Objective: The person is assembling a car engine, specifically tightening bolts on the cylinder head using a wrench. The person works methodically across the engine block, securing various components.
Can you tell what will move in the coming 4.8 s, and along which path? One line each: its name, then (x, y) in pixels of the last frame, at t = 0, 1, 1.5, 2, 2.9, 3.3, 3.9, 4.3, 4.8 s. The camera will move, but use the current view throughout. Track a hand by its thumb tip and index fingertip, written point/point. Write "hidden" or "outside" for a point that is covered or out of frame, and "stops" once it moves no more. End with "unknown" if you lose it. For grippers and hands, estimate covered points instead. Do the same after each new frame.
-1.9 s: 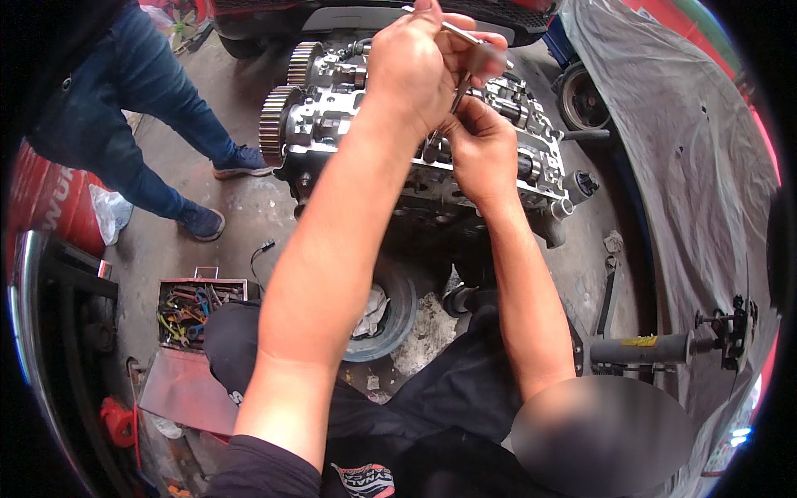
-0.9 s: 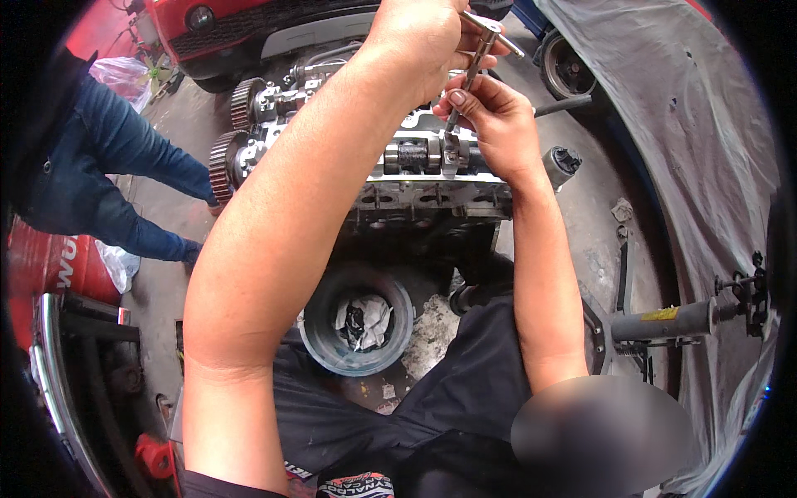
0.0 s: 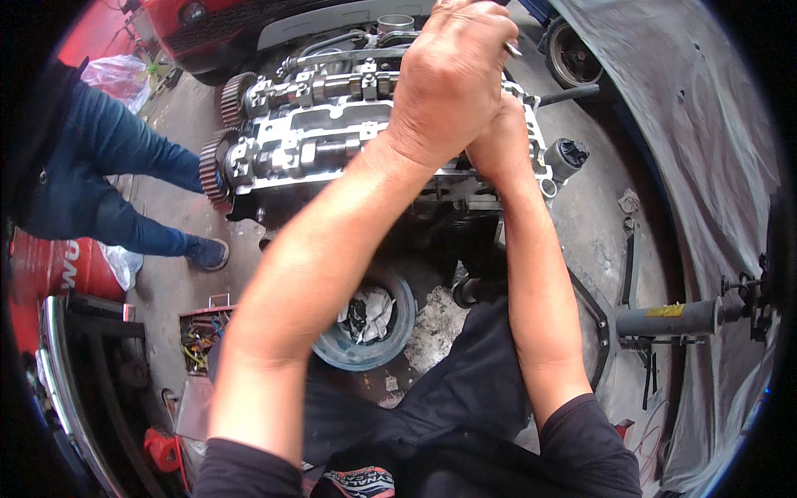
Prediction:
metal sliding T-handle socket wrench: (498, 77) (484, 80) (486, 101) (438, 66) (422, 38) (394, 62) (371, 78) (361, 77) (398, 78)
left hand: (511, 47)/(515, 29) (441, 5)/(489, 25) (529, 54)/(531, 75) (474, 21)/(464, 23) (404, 0)/(405, 0) (388, 49)/(406, 43) (387, 100)/(386, 78) (390, 96)/(384, 74) (410, 98)/(408, 77)
right hand: (451, 105)/(448, 95) (459, 118)/(459, 109) (455, 121)/(457, 115) (417, 75)/(415, 72) (419, 33)/outside (389, 18)/(396, 9) (367, 46)/(340, 33) (380, 49)/(319, 52) (408, 37)/(369, 26)

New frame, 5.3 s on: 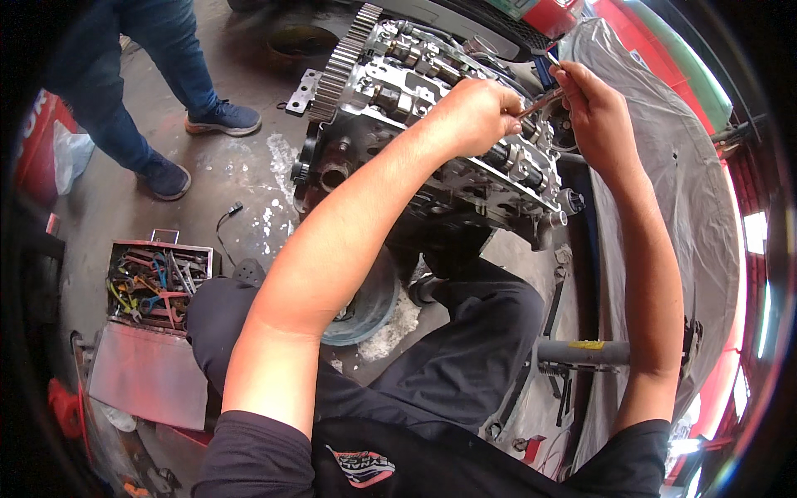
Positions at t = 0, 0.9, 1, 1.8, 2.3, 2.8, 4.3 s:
metal sliding T-handle socket wrench: (530, 110) (523, 104) (523, 106) (532, 81) (522, 79) (526, 87) (555, 80)
left hand: (517, 127)/(515, 115) (510, 127)/(501, 117) (510, 127)/(501, 117) (511, 104)/(504, 95) (501, 107)/(495, 100) (505, 110)/(505, 101) (541, 73)/(543, 63)
right hand: (556, 76)/(554, 65) (554, 83)/(538, 65) (554, 84)/(538, 65) (552, 53)/(551, 53) (538, 56)/(530, 41) (535, 50)/(537, 54) (563, 87)/(557, 77)

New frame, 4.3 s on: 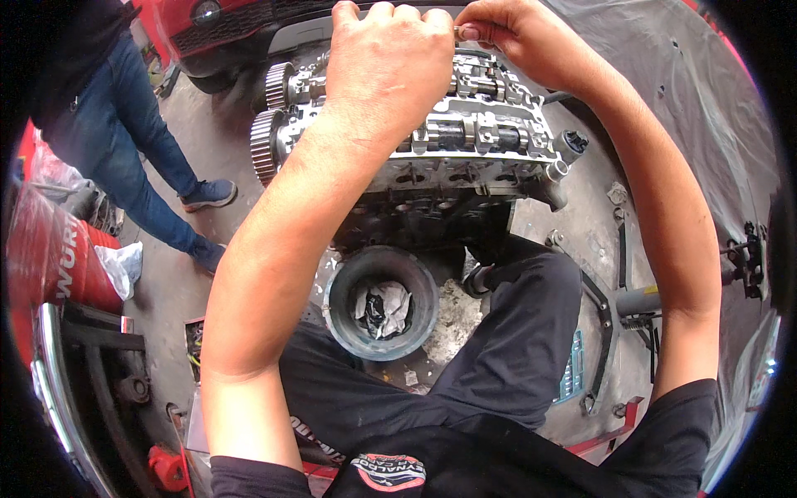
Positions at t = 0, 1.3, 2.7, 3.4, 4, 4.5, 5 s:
metal sliding T-handle socket wrench: (455, 35) (448, 65) (502, 92) (485, 106) (536, 91) (513, 75) (511, 76)
left hand: (431, 39)/(429, 27) (446, 14)/(462, 25) (521, 41)/(500, 28) (548, 70)/(548, 63) (545, 71)/(522, 56) (448, 11)/(466, 18) (541, 25)/(536, 35)
right hand: (467, 37)/(459, 30) (491, 37)/(496, 37) (475, 94)/(474, 92) (510, 110)/(502, 106) (515, 90)/(500, 80) (499, 79)/(489, 78) (496, 88)/(486, 90)

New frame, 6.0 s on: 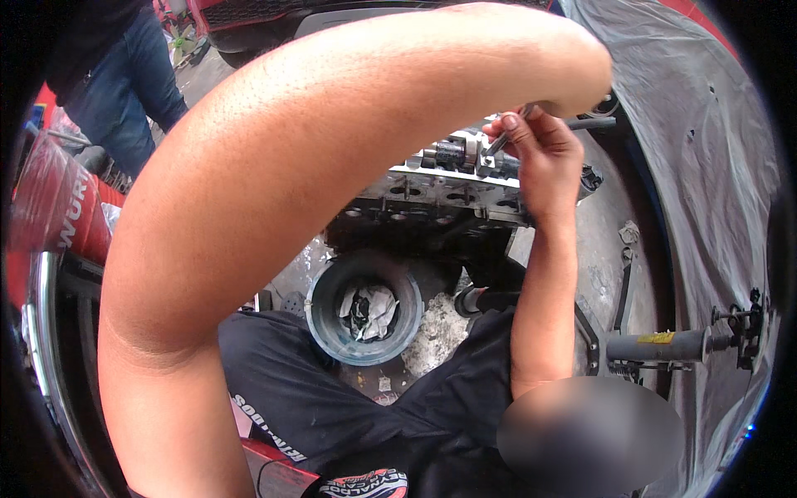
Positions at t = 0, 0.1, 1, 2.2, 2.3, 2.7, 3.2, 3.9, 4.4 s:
metal sliding T-handle socket wrench: (518, 120) (523, 123) (535, 118) (557, 70) (526, 65) (291, 58) (295, 64) (356, 54) (313, 60)
left hand: (527, 99)/(527, 90) (520, 104)/(528, 97) (572, 100)/(557, 86) outside/(552, 32) outside/(528, 30) (280, 19)/(273, 19) (274, 27)/(283, 23) (398, 23)/(360, 27) (389, 6)/(378, 5)
right hand: (507, 115)/(502, 109) (505, 123)/(503, 116) (586, 99)/(606, 121) (531, 117)/(526, 91) (463, 111)/(454, 94) (278, 71)/(278, 81) (286, 83)/(285, 90) (290, 64)/(287, 74) (287, 74)/(284, 87)

